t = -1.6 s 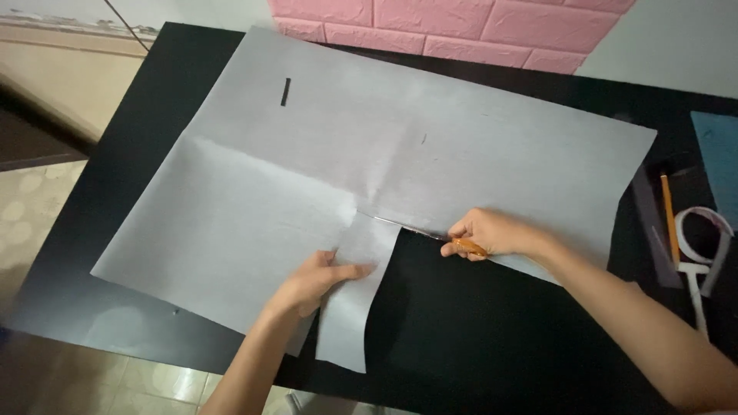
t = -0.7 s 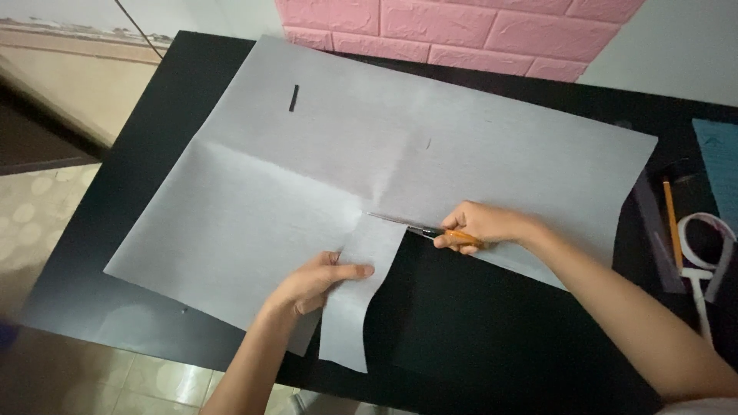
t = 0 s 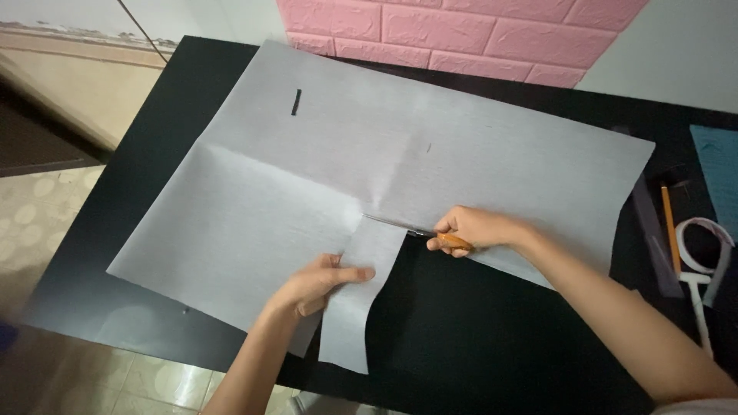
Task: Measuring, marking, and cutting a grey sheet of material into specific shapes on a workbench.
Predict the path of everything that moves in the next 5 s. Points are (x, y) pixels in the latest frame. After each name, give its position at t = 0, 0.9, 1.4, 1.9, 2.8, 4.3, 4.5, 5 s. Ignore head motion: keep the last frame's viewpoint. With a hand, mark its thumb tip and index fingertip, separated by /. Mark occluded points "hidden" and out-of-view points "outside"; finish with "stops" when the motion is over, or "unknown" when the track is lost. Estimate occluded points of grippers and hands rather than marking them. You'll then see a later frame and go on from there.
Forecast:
large grey sheet with black backing: (355, 180) (355, 180) (355, 180) (355, 180) (343, 177) (323, 78) (321, 103) (326, 109)
orange-handled scissors: (424, 233) (425, 236) (432, 237) (484, 292) (558, 318) (736, 299) (735, 311) (705, 269)
grey and black rectangular piece of material: (360, 294) (360, 294) (357, 304) (423, 322) (495, 344) (629, 266) (614, 286) (586, 255)
left hand: (376, 275)/(375, 268) (378, 277)/(373, 266) (382, 289)/(373, 286) (435, 294)/(436, 297) (162, 189)/(142, 188) outside (299, 85)/(281, 42) (329, 102)/(287, 67)
right hand: (427, 249)/(447, 254) (431, 254)/(449, 259) (436, 253)/(458, 257) (466, 302)/(474, 301) (525, 329)/(526, 334) (660, 285)/(661, 291) (659, 296)/(668, 310) (632, 270)/(638, 255)

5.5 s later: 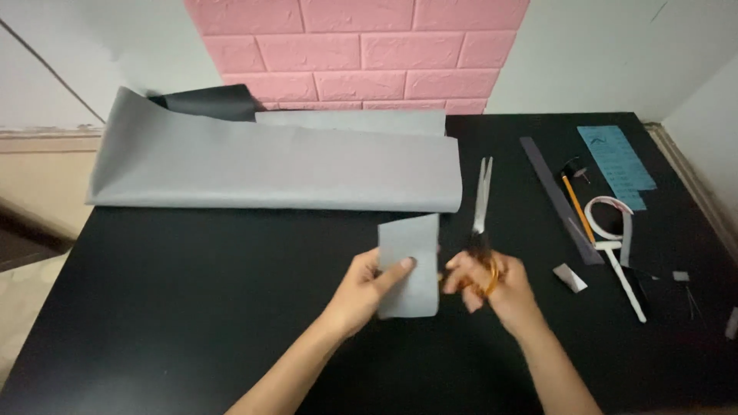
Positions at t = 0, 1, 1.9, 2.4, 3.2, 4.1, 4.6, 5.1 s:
orange-handled scissors: (479, 234) (494, 279) stops
grey and black rectangular piece of material: (409, 265) (406, 309) (414, 214) (394, 233) (404, 252) (403, 251) (394, 244) (435, 232)
left hand: (422, 256)/(423, 265) (413, 278)/(410, 295) (368, 243)/(364, 221) (385, 240)/(388, 244) (389, 247)/(395, 249) (384, 246)/(391, 249) (364, 231)/(376, 228) (347, 223)/(385, 228)
right hand: (459, 258)/(453, 266) (440, 271)/(436, 259) (488, 199)/(472, 189) (376, 273)/(373, 241) (414, 240)/(414, 236) (413, 242)/(416, 238) (425, 239)/(415, 217) (419, 245)/(426, 273)

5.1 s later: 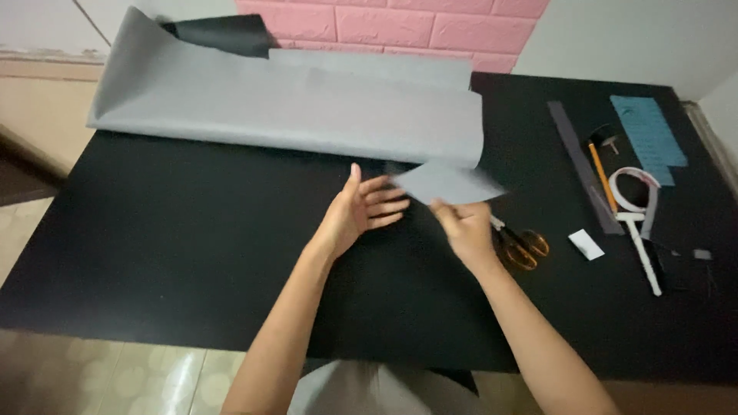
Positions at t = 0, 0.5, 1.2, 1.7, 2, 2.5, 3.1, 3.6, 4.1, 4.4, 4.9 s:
grey and black rectangular piece of material: (447, 184) (412, 187) (412, 197) (434, 190) (456, 181) (406, 188) (414, 202) (415, 202) (407, 201) stops
left hand: (356, 164)/(394, 179) (387, 188)/(404, 186) (400, 198)/(405, 185) (409, 208)/(403, 163) (417, 211)/(408, 220) (356, 172)/(395, 169) (406, 198)/(402, 198) (388, 201)/(391, 196) (383, 197)/(385, 192) (377, 197)/(379, 190) (385, 201)/(386, 197)
right hand: (429, 197)/(434, 226) (420, 197)/(429, 207) (420, 190)/(423, 199) (450, 181)/(455, 220) (504, 162)/(490, 162) (418, 211)/(403, 199) (425, 199)/(426, 191) (422, 199)/(427, 194) (430, 196)/(429, 193) (430, 195)/(433, 199) (431, 191)/(435, 192)

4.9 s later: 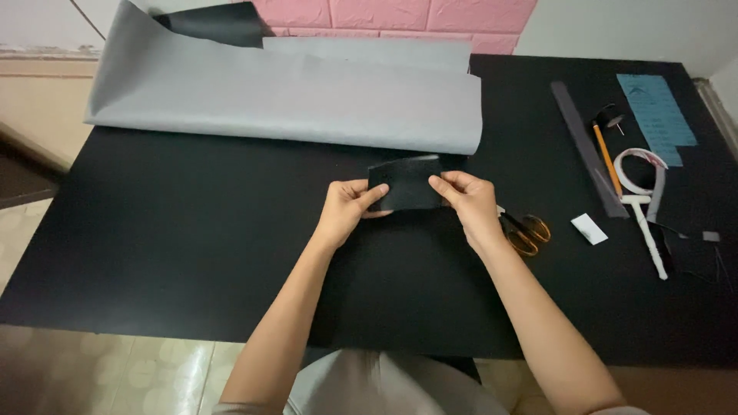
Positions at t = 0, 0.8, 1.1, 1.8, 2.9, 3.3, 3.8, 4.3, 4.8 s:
orange-handled scissors: (507, 218) (502, 220) (494, 212) (421, 189) (432, 182) (430, 182) (424, 183) (422, 186) (419, 190)
grey and black rectangular piece of material: (405, 184) (365, 152) (362, 148) (340, 138) (377, 154) (374, 150) (370, 148) stops
left hand: (383, 190)/(385, 186) (349, 167)/(330, 193) (346, 168)/(337, 182) (328, 162)/(330, 169) (358, 174)/(361, 173) (356, 169)/(359, 168) (353, 167)/(355, 166) (350, 166)/(353, 166) (347, 168)/(350, 167)
right hand: (429, 178)/(433, 180) (531, 242)/(540, 231) (509, 240)/(520, 228) (455, 182)/(421, 231) (491, 187)/(420, 234) (480, 202)/(424, 235) (459, 198)/(428, 230) (450, 203)/(431, 236) (442, 204)/(431, 238)

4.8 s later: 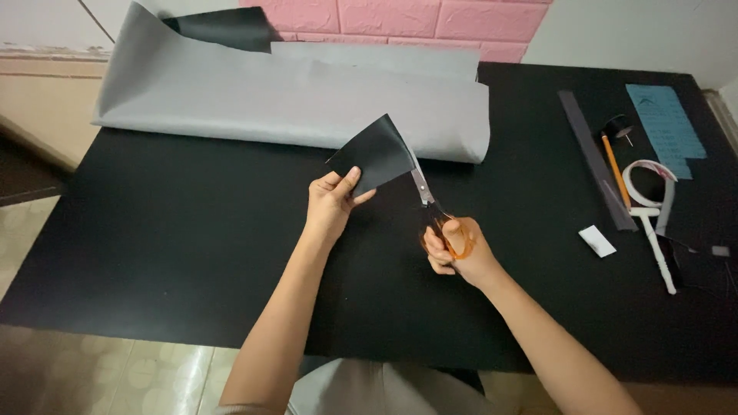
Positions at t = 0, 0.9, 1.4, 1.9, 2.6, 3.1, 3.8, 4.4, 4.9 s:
orange-handled scissors: (429, 203) (439, 199) (435, 199) (433, 201) (443, 192) (497, 178) (406, 268) (466, 180) (480, 176)
grey and black rectangular piece of material: (371, 156) (391, 167) (388, 166) (387, 167) (395, 169) (423, 204) (390, 224) (381, 185) (416, 208)
left hand: (353, 174)/(356, 172) (371, 182)/(374, 180) (369, 180)/(372, 179) (369, 181)/(371, 179) (372, 183)/(374, 182) (398, 203)/(399, 203) (394, 203)/(413, 216) (392, 182)/(381, 166) (398, 205)/(402, 212)
right hand: (450, 214)/(437, 247) (455, 212)/(436, 238) (443, 210)/(433, 246) (437, 210)/(435, 247) (447, 205)/(443, 242) (457, 190)/(459, 190) (416, 239)/(420, 248) (434, 192)/(436, 210) (450, 201)/(460, 212)

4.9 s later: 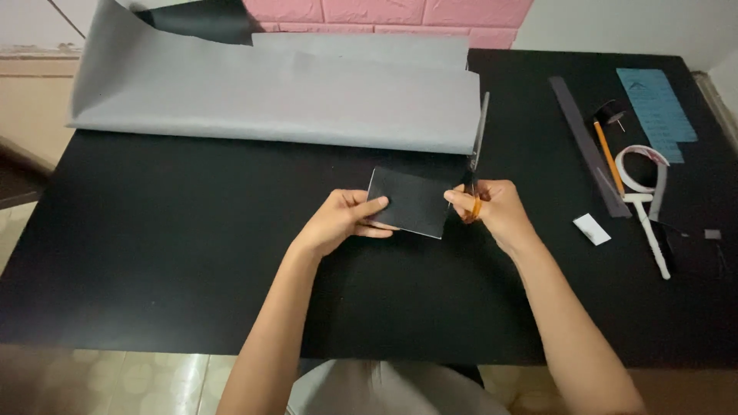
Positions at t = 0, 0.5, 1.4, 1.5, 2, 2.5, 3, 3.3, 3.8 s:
orange-handled scissors: (474, 168) (477, 169) (463, 176) (467, 172) (540, 155) (464, 188) (451, 194) stops
grey and black rectangular piece of material: (409, 203) (408, 201) (390, 191) (382, 187) (377, 163) (363, 200) (390, 242) (406, 274) (407, 276)
black rectangular piece of material: (411, 203) (412, 202) (416, 191) (422, 186) (471, 169) hidden hidden hidden hidden
orange pencil: (610, 158) (610, 158) (610, 158) (610, 158) (610, 158) (610, 158) (612, 143) (613, 135) (603, 134)
black thread spool: (610, 113) (610, 113) (610, 113) (610, 113) (610, 113) (610, 113) (620, 114) (625, 115) (633, 116)
left hand: (391, 201)/(395, 208) (387, 204)/(391, 206) (390, 192)/(392, 199) (383, 192)/(384, 201) (355, 172)/(354, 168) (347, 218)/(317, 189) (406, 293)/(390, 253) (421, 330)/(407, 290) (424, 324)/(410, 271)
right hand: (444, 195)/(454, 205) (450, 193)/(457, 200) (438, 200)/(449, 217) (443, 195)/(454, 213) (517, 163)/(524, 186) (475, 207)/(478, 196) (589, 131)/(580, 138) (607, 146)/(609, 152) (566, 153)/(606, 141)

